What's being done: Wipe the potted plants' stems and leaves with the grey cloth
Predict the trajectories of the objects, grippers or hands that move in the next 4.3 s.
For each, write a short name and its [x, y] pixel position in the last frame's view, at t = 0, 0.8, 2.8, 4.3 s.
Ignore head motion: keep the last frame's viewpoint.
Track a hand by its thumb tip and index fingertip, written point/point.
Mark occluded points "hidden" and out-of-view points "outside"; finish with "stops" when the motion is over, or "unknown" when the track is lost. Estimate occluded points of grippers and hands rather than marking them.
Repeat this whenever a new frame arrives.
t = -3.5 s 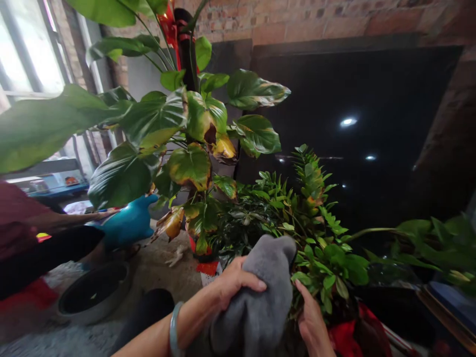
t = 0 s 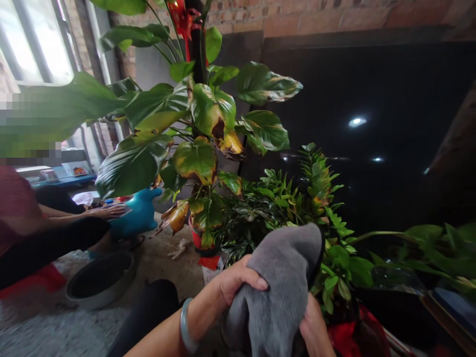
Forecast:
grey cloth: [277, 288] [252, 298] [242, 279] [231, 306]
left hand: [263, 286]/[271, 270] [255, 289]/[259, 276] [237, 275]/[237, 258] [228, 314]/[232, 296]

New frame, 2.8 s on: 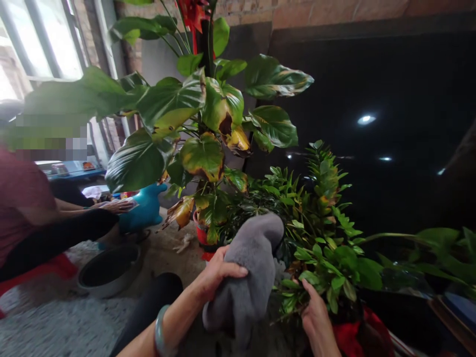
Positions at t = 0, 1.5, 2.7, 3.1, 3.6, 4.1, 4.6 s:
grey cloth: [248, 276] [236, 302] [242, 293] [252, 278] [269, 262] [282, 256] [283, 269]
left hand: [243, 272]/[242, 255] [233, 309]/[236, 292] [245, 290]/[246, 276] [255, 286]/[255, 271] [270, 268]/[270, 252] [284, 264]/[283, 246] [289, 272]/[289, 254]

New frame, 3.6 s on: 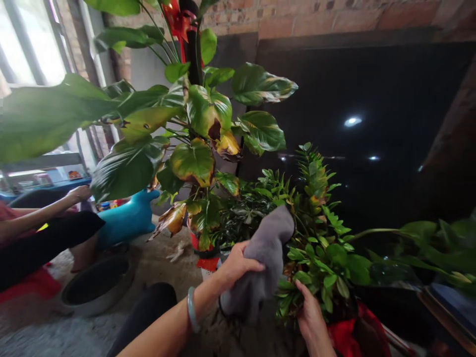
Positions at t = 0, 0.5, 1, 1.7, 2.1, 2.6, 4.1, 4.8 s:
grey cloth: [262, 265] [274, 258] [275, 272] [259, 274] [259, 291] [256, 290] [238, 293] [256, 312]
left hand: [263, 271]/[263, 255] [276, 266]/[275, 249] [281, 274]/[281, 255] [258, 258]/[258, 248] [257, 290]/[262, 270] [252, 302]/[256, 281] [237, 307]/[240, 289] [249, 331]/[251, 303]

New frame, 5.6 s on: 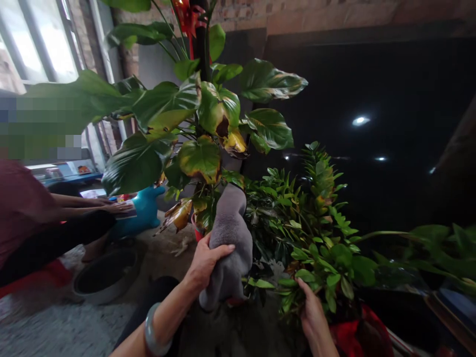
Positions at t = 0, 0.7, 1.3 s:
grey cloth: [229, 246] [251, 260] [258, 274]
left hand: [235, 248]/[228, 238] [256, 265]/[254, 253] [265, 275]/[265, 263]

